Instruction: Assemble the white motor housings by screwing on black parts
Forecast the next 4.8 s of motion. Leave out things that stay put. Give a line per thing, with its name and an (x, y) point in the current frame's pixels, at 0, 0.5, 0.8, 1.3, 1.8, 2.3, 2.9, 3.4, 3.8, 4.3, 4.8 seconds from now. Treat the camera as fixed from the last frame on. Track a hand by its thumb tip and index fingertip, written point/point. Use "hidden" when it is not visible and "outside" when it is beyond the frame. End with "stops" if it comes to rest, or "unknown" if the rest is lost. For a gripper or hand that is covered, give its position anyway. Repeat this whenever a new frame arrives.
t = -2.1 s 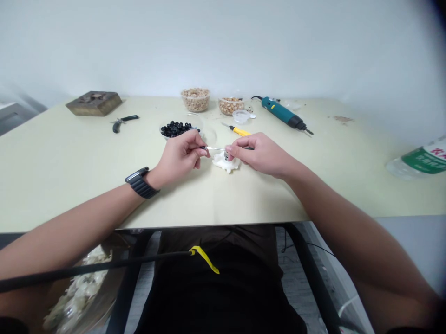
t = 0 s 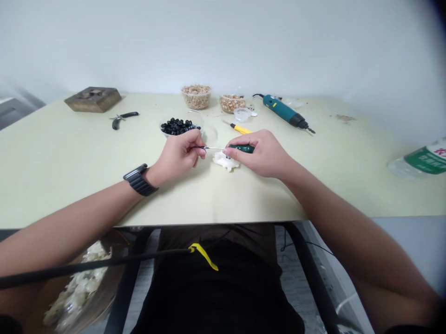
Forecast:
green-handled screwdriver: (231, 148) (231, 147) (231, 148) (230, 147) (231, 146) (238, 136) (233, 142) (232, 152) (230, 153) (235, 139) (232, 143)
small black plastic part: (203, 148) (203, 147) (204, 147) (203, 146) (203, 146) (207, 144) (215, 151) stops
left hand: (202, 155)/(197, 154) (206, 154)/(196, 152) (205, 153)/(197, 152) (204, 153)/(197, 151) (209, 152)/(198, 149) (220, 149)/(203, 146) (227, 156)/(212, 158) (230, 156)/(212, 157) (224, 157)/(208, 160) (228, 155)/(207, 156) (229, 159)/(210, 159)
right hand: (224, 152)/(227, 159) (226, 151)/(221, 151) (226, 149)/(225, 157) (226, 150)/(220, 149) (227, 149)/(219, 144) (228, 140)/(235, 140) (210, 152)/(222, 156) (215, 155)/(223, 156) (218, 152)/(221, 154) (215, 148)/(226, 155) (212, 155)/(222, 157)

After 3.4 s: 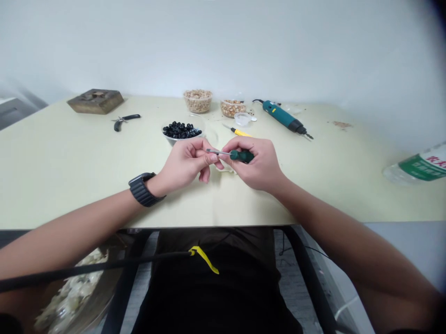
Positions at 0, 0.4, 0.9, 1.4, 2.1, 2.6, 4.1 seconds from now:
green-handled screwdriver: (232, 155) (231, 156) (236, 143) (232, 146) (228, 158) (241, 135) hidden
left hand: (231, 160)/(213, 160) (225, 160)/(209, 163) (229, 159)/(208, 159) (229, 163)/(210, 162) (225, 157)/(212, 161) (220, 145)/(209, 152) (231, 157)/(210, 154)
right hand: (216, 158)/(223, 160) (219, 155)/(221, 157) (216, 151)/(227, 159) (212, 158)/(222, 160) (227, 160)/(222, 158) (236, 141)/(243, 135) (215, 157)/(218, 153)

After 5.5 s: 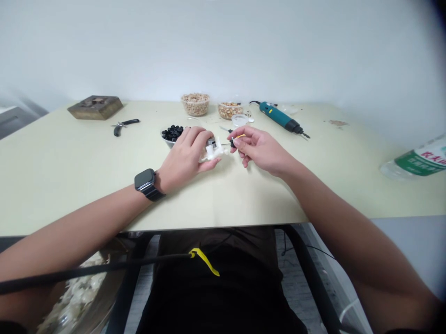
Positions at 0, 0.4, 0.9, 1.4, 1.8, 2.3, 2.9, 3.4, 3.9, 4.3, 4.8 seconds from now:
white motor housing: (214, 148) (214, 150) (213, 149) (212, 150) (211, 148) (214, 153) (214, 157) (215, 158) (220, 157) (224, 154) (225, 152)
small black plastic part: (232, 144) (228, 144) (227, 147) (227, 150) (227, 150) (228, 151) (223, 155) (221, 156) (209, 147) stops
left hand: (222, 159)/(215, 141) (223, 163)/(213, 140) (222, 162)/(211, 142) (221, 160)/(210, 143) (219, 157)/(210, 142) (218, 151)/(214, 155) (225, 166)/(224, 154) (224, 164)/(221, 158) (219, 154)/(207, 147) stops
right hand: (226, 141)/(229, 141) (225, 148)/(229, 142) (227, 150)/(225, 148) (224, 156)/(224, 149) (222, 156)/(223, 150) (219, 161)/(227, 153) (213, 165)/(224, 157) (214, 166)/(221, 158) (212, 171)/(212, 147) (215, 167)/(212, 146) (218, 162)/(215, 147)

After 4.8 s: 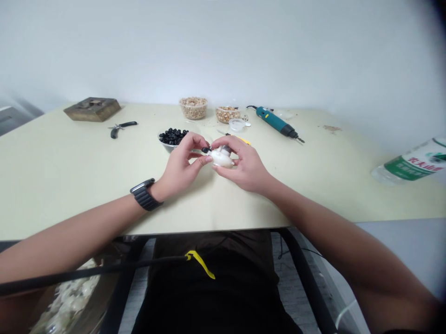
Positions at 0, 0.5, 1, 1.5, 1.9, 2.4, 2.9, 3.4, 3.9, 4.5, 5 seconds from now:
green-handled screwdriver: hidden hidden (233, 146) (234, 151) (239, 139) (232, 148) (230, 154) (231, 159) (231, 161) (230, 165) (241, 146)
white motor housing: (222, 157) (220, 157) (215, 156) (215, 163) (215, 167) (211, 167) (212, 170) (210, 177) (208, 179) (209, 183) (213, 179)
small black plastic part: (206, 149) (205, 147) (201, 147) (203, 149) (204, 152) (201, 151) (203, 153) (203, 158) (203, 161) (204, 166) (205, 161)
left hand: (217, 160)/(205, 149) (217, 153)/(205, 148) (212, 152)/(201, 147) (213, 154)/(203, 149) (214, 156)/(204, 152) (209, 157)/(203, 152) (210, 160)/(205, 154) (210, 167)/(205, 161) (208, 168)/(205, 163) (211, 173)/(207, 169) (212, 170)/(209, 163)
right hand: (215, 166)/(211, 151) (215, 164)/(211, 149) (223, 152)/(220, 139) (235, 154)/(233, 150) (238, 140)/(240, 142) (230, 152)/(227, 154) (230, 157)/(225, 159) (225, 167)/(233, 164) (225, 169)/(232, 165) (222, 172)/(233, 175) (221, 161)/(233, 159)

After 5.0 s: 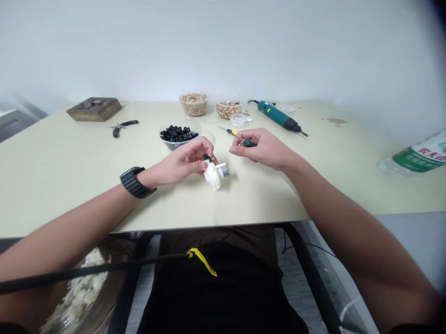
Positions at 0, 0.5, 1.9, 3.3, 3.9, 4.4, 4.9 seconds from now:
green-handled screwdriver: (242, 141) (228, 148) stops
right hand: (223, 156)/(235, 154) (207, 161)/(216, 160) stops

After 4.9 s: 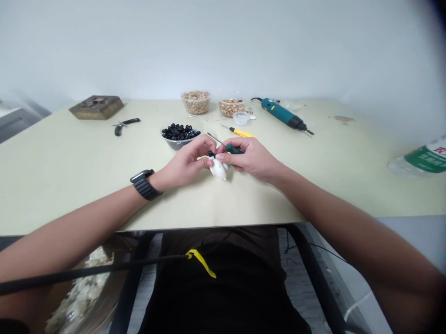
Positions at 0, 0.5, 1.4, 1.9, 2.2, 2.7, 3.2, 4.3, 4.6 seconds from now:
green-handled screwdriver: (227, 148) (238, 137) (235, 147) (233, 149) (234, 149) (234, 151) (235, 154) stops
white motor housing: (219, 168) (216, 165) (212, 164) (212, 165) (212, 167) (211, 170) (210, 172) (209, 176) (208, 176)
small black plastic part: (211, 153) (206, 148) (203, 145) (203, 146) (204, 148) (204, 150) (204, 152) (205, 156) (204, 156)
left hand: (220, 168)/(213, 155) (212, 157)/(208, 148) (210, 154)/(206, 148) (211, 153)/(207, 149) (210, 154)/(206, 150) (210, 156)/(206, 152) (211, 158)/(207, 155) (212, 165)/(208, 159) (211, 165)/(208, 159)
right hand: (210, 159)/(218, 156) (226, 138)/(233, 150) (230, 153)/(231, 155) (231, 155)/(229, 157) (232, 154)/(228, 155) (232, 157)/(228, 156) (230, 161)/(233, 158) (222, 168)/(237, 160) (220, 162)/(235, 162)

